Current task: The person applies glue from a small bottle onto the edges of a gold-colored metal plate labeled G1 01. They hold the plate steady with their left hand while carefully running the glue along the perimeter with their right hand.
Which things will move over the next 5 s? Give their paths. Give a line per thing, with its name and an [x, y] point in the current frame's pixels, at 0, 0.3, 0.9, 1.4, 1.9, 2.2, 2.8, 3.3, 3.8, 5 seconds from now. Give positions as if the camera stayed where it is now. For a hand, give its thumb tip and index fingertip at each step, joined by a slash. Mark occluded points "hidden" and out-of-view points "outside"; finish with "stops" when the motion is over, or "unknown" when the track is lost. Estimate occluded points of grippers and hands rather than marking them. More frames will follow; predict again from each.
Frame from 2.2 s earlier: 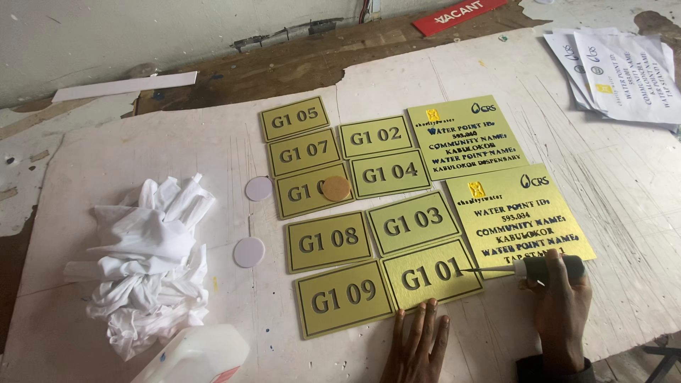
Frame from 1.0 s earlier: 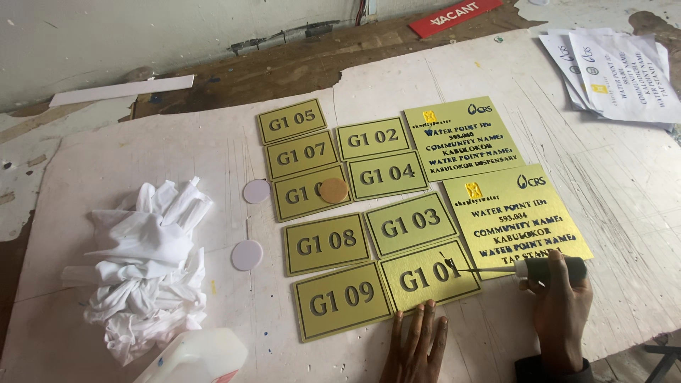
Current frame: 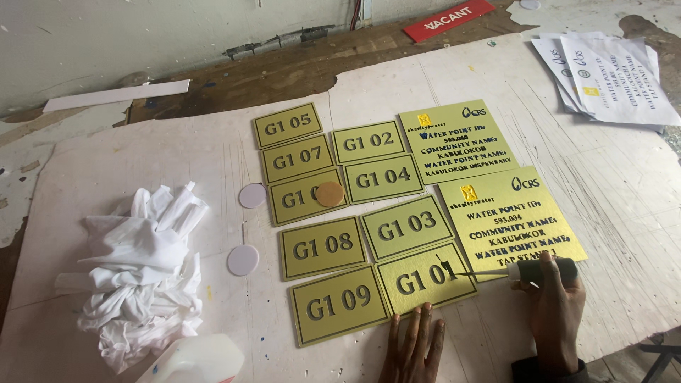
small dark squeeze bottle with long nozzle: [535, 271] [536, 272] [537, 274] [538, 273] [541, 273] [544, 273] [535, 272] [527, 272] [525, 270] [522, 266]
right hand: [546, 252]/[538, 265] [547, 253]/[539, 265] [547, 254]/[543, 268] [546, 254]/[541, 268] [549, 254]/[545, 269] [558, 256]/[549, 265] [546, 251]/[536, 264] [533, 254]/[532, 261] [532, 251]/[529, 263] [530, 249]/[527, 258]

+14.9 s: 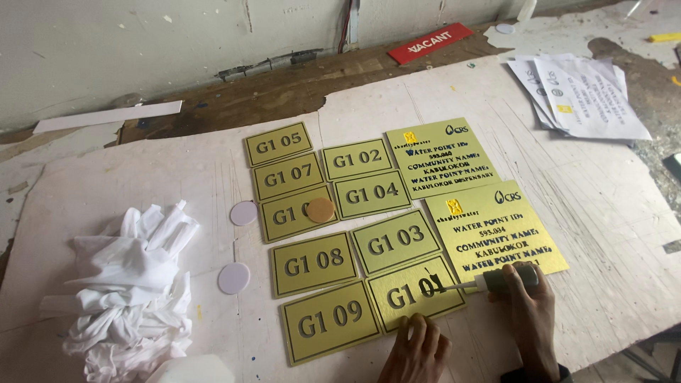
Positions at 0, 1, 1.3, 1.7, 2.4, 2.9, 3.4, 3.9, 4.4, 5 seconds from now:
left hand: [437, 344]/[433, 337] [440, 348]/[442, 317] [439, 348]/[440, 317] [445, 351]/[441, 319] [441, 350]/[442, 320] [440, 352]/[442, 320] [440, 350]/[441, 319] [446, 365]/[442, 321] [445, 357]/[442, 321] [440, 351]/[442, 321]

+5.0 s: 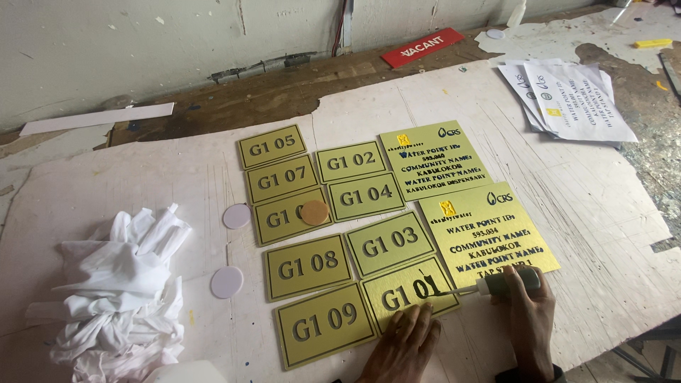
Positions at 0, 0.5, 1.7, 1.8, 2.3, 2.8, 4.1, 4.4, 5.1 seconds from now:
left hand: [434, 351]/[436, 322] [437, 358]/[436, 322] [446, 369]/[436, 322] [439, 357]/[436, 322] [443, 361]/[436, 321] [439, 359]/[436, 322] [438, 357]/[435, 323] stops

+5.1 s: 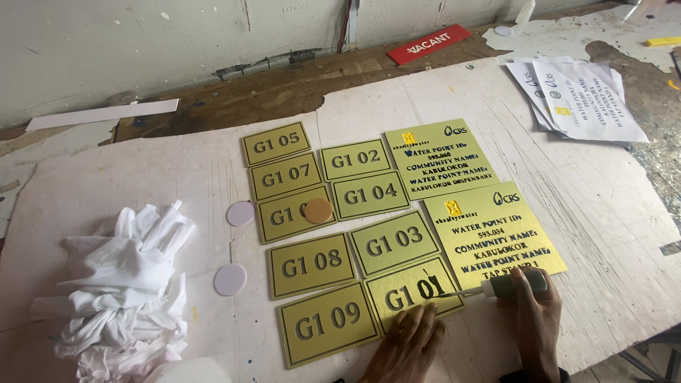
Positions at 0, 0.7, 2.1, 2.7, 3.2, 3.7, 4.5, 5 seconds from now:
small dark squeeze bottle with long nozzle: [507, 285] [505, 281] [466, 259] [469, 259] stops
left hand: [438, 353]/[440, 322] [439, 350]/[439, 318] [405, 334]/[402, 311] [453, 375]/[402, 313] stops
right hand: [515, 268]/[513, 279] [514, 268]/[511, 271] [466, 246]/[468, 252] [469, 246]/[471, 250] [469, 247]/[471, 252] [470, 247]/[473, 253] stops

